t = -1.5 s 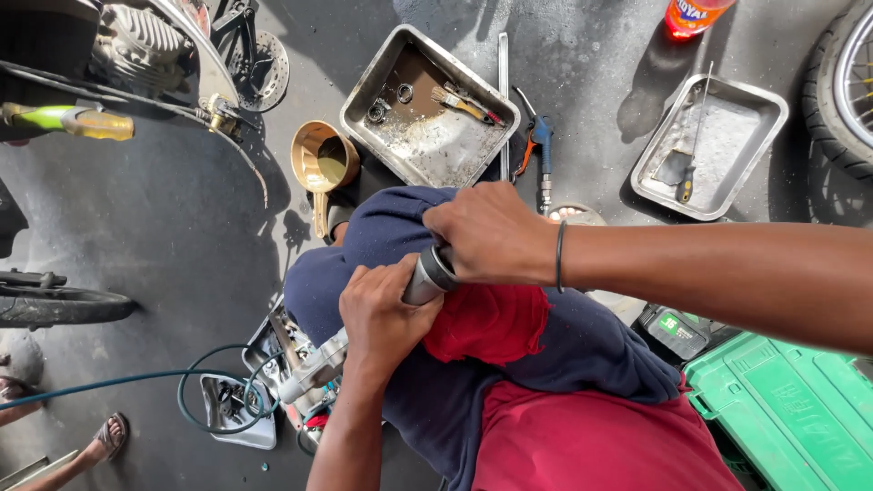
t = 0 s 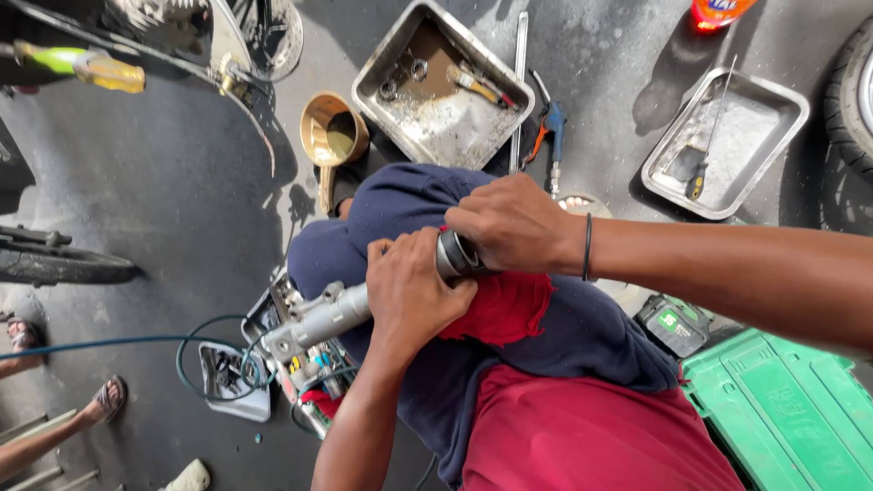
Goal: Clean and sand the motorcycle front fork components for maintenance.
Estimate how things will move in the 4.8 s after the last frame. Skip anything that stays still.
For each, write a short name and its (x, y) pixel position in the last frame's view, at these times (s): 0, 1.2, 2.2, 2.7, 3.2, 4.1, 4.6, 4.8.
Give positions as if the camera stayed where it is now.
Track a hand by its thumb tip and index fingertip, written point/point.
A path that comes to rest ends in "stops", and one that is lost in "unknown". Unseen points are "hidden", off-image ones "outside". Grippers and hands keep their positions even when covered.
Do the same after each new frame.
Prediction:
silver fork tube with black guard: (363, 300) (371, 299) (371, 293) (364, 289) (362, 300) (349, 314) (352, 309) (346, 305)
folded dark sandpaper: hidden (491, 264) (487, 266) (479, 248) (482, 229) (490, 185) (473, 244) (468, 238)
left hand: (462, 281)/(442, 251) (459, 278)/(446, 249) (460, 267)/(448, 246) (460, 262)/(446, 234) (459, 274)/(440, 245) (462, 317)/(423, 264) (470, 324)/(447, 258) (466, 313)/(445, 244)
right hand: (464, 221)/(469, 230) (465, 243)/(478, 237) (466, 245)/(480, 239) (470, 217)/(462, 218) (454, 232)/(467, 228) (472, 206)/(492, 199) (457, 258)/(460, 242) (452, 245)/(462, 247)

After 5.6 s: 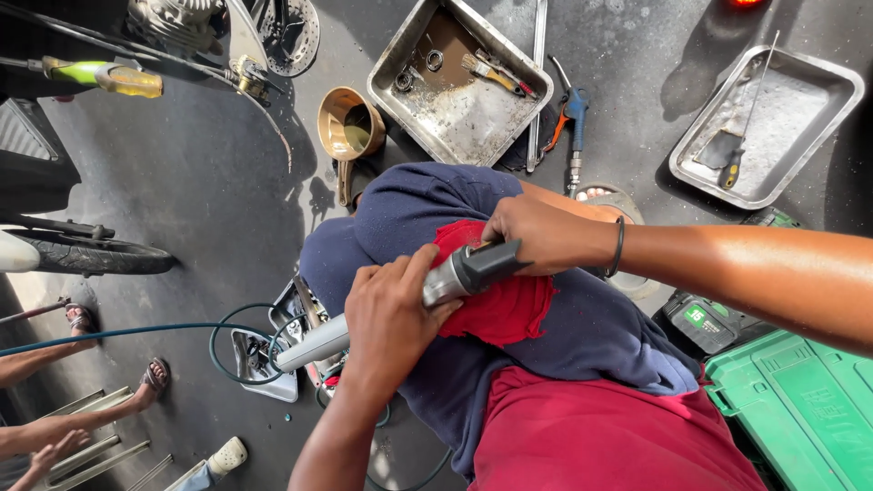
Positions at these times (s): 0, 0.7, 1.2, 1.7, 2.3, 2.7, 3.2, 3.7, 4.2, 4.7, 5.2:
silver fork tube with black guard: (377, 316) (383, 302) (379, 296) (376, 296) (372, 316) (373, 307) (377, 293) (371, 295) (370, 298) stops
folded dark sandpaper: (483, 247) hidden hidden hidden hidden hidden hidden hidden hidden (512, 215) hidden
left hand: (453, 308)/(435, 254) (474, 283)/(447, 247) (476, 277)/(452, 240) (478, 273)/(450, 237) (478, 280)/(450, 242) (477, 280)/(450, 243) (479, 279)/(459, 239) (482, 274)/(458, 237) (477, 268)/(448, 231) (479, 276)/(452, 235) (476, 276)/(447, 236)
right hand: (483, 274)/(495, 276) (485, 241)/(512, 242) (489, 249)/(500, 254) (512, 249)/(498, 250) (502, 245)/(496, 250) (490, 244)/(491, 255) (527, 254)/(498, 252) (519, 251)/(507, 250) (486, 234)/(492, 233) (500, 243)/(511, 253) (487, 231)/(498, 230)

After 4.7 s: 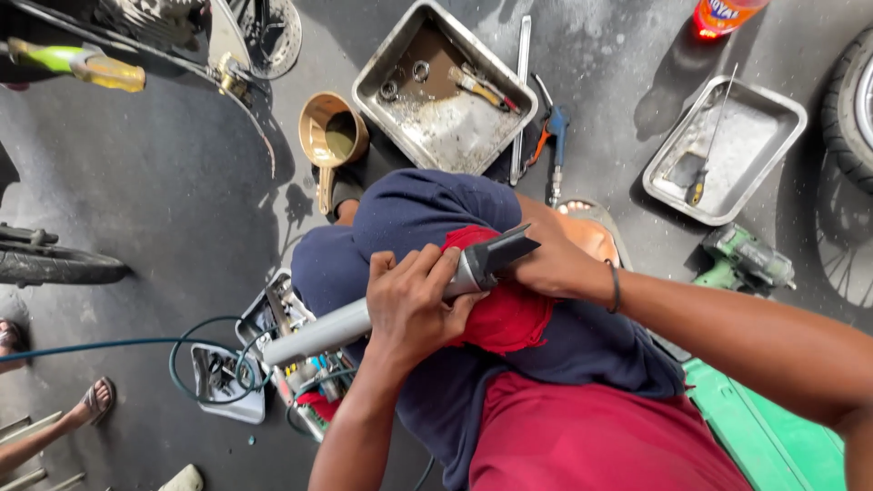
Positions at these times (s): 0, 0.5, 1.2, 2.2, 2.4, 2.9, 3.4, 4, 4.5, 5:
folded dark sandpaper: (510, 233) hidden hidden (563, 224) (533, 253) (521, 274) (475, 265) hidden hidden (471, 254)
left hand: (480, 293)/(457, 251) (477, 293)/(451, 251) (481, 294)/(456, 251) (471, 317)/(436, 273) (475, 313)/(445, 269) (453, 331)/(442, 285) (461, 310)/(454, 263) (473, 305)/(460, 254) (478, 297)/(451, 250) (477, 301)/(451, 255)
right hand: (499, 261)/(508, 270) (487, 248)/(499, 248) (485, 253)/(511, 260) (549, 214)/(556, 239) (520, 242)/(525, 263) (516, 270)/(521, 281) (474, 255)/(492, 265) (481, 248)/(495, 261) (476, 250)/(483, 246) (467, 244)/(494, 260)

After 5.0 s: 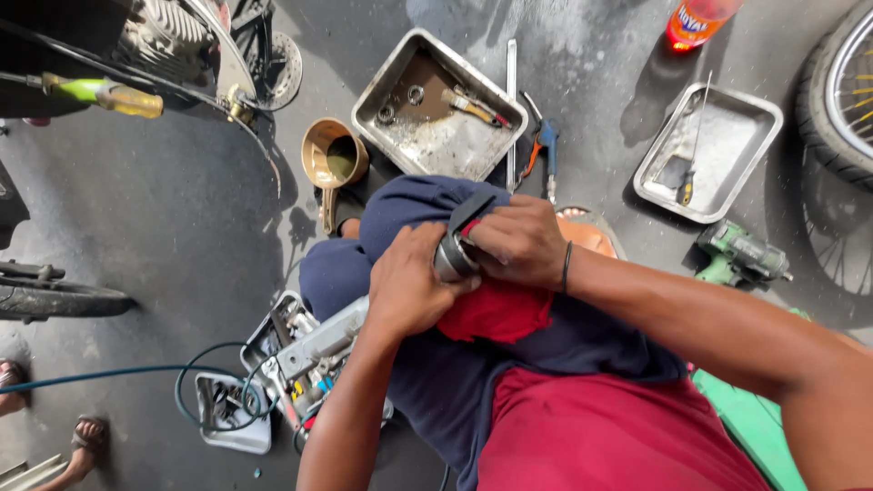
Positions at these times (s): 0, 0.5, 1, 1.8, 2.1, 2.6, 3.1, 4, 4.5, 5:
silver fork tube with black guard: (363, 316) (359, 317) (364, 316) (364, 313) (365, 318) (354, 313) (369, 311) (350, 297) (355, 128) outside
folded dark sandpaper: (469, 245) (476, 241) (474, 248) (481, 237) (478, 253) (571, 269) (545, 247) hidden hidden hidden
blue air blow gun with orange trigger: (546, 138) (546, 138) (546, 138) (546, 138) (546, 138) (546, 138) (546, 138) (544, 131) (586, 136) (584, 158)
left hand: (478, 293)/(450, 250) (475, 289)/(447, 254) (481, 292)/(449, 258) (473, 281)/(444, 250) (474, 293)/(449, 256) (465, 274)/(429, 243) (486, 290)/(439, 263) (418, 279)/(405, 242) (456, 91)/(462, 60) (513, 3)/(513, 15)
right hand: (464, 236)/(492, 250) (461, 240)/(491, 247) (468, 239)/(493, 252) (463, 233)/(492, 244) (465, 243)/(494, 254) (573, 276)/(575, 281) (539, 255)/(553, 251) (539, 134)/(562, 122) (594, 126)/(563, 133) (586, 151)/(560, 158)

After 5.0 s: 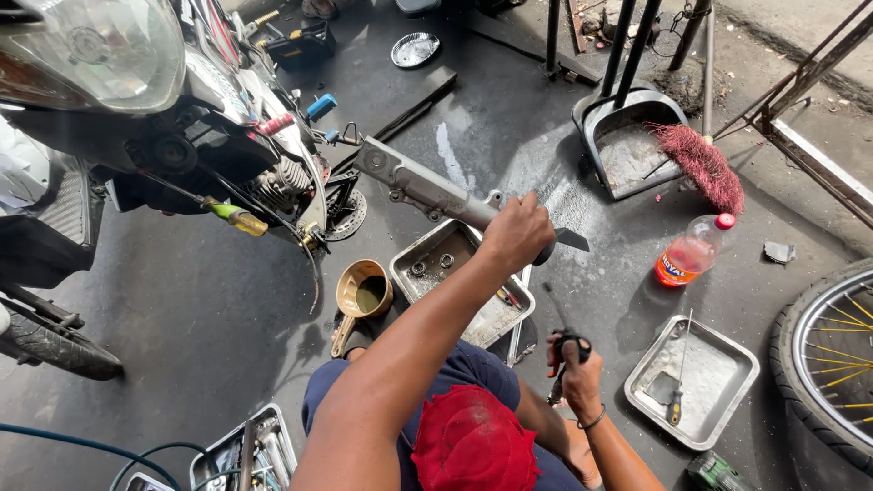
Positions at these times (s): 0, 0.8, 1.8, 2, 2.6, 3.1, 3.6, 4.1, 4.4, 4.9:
silver fork tube with black guard: (453, 202) (419, 259) (428, 226) (426, 235) (367, 460) (357, 450) (352, 489) (366, 474) (373, 471) (373, 468)
folded dark sandpaper: hidden hidden hidden hidden hidden (483, 419) (472, 449) (512, 440) (498, 428) (491, 428)
blue air blow gun with orange trigger: (567, 348) (574, 334) (548, 355) (557, 340) (548, 329) stops
left hand: (527, 229)/(526, 235) (500, 262)/(500, 269) (507, 248)/(506, 256) (509, 263)/(506, 268) (437, 469)/(449, 433) (424, 452)/(433, 399) (428, 478)/(415, 467) (455, 468)/(449, 439) (457, 468)/(452, 439) (454, 464)/(444, 442)
right hand: (569, 343)/(549, 342) (578, 322)/(558, 330) (543, 349)/(530, 353) (554, 327)/(541, 336) (514, 409)/(504, 383) (496, 417)/(496, 390) (466, 457)/(472, 441) (505, 430)/(498, 441) (482, 425)/(488, 441) (476, 437)/(486, 438)

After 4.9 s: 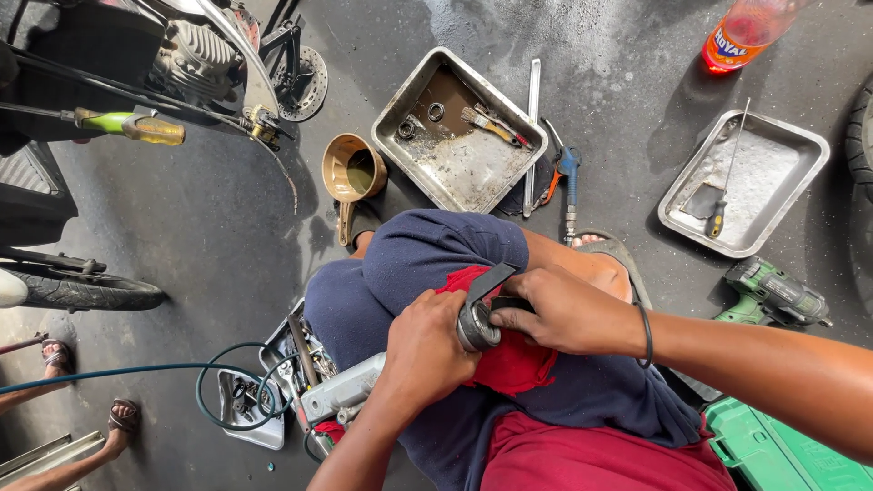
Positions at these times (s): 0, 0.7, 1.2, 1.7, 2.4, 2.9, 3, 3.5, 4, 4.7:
silver fork tube with black guard: (387, 370) (389, 370) (390, 364) (385, 362) (383, 366) (386, 375) (389, 374) (389, 369) (385, 367) (366, 349)
folded dark sandpaper: (507, 306) (502, 316) (500, 312) (494, 303) (485, 303) hidden hidden hidden hidden (480, 291)
left hand: (473, 346)/(458, 328) (476, 353)/(464, 328) (472, 350)/(465, 324) (467, 341)/(461, 315) (464, 343)/(461, 313) (470, 332)/(447, 304) (482, 331)/(457, 302) (470, 316)/(450, 304) (472, 334)/(457, 310) (441, 324)/(439, 290)
right hand: (491, 319)/(503, 315) (491, 327)/(515, 336) (488, 321)/(520, 328) (484, 300)/(511, 311) (490, 300)/(508, 311) (494, 301)/(516, 301) (513, 307)/(518, 301) (501, 308)/(507, 309) (501, 321)/(500, 325) (506, 316)/(501, 311)

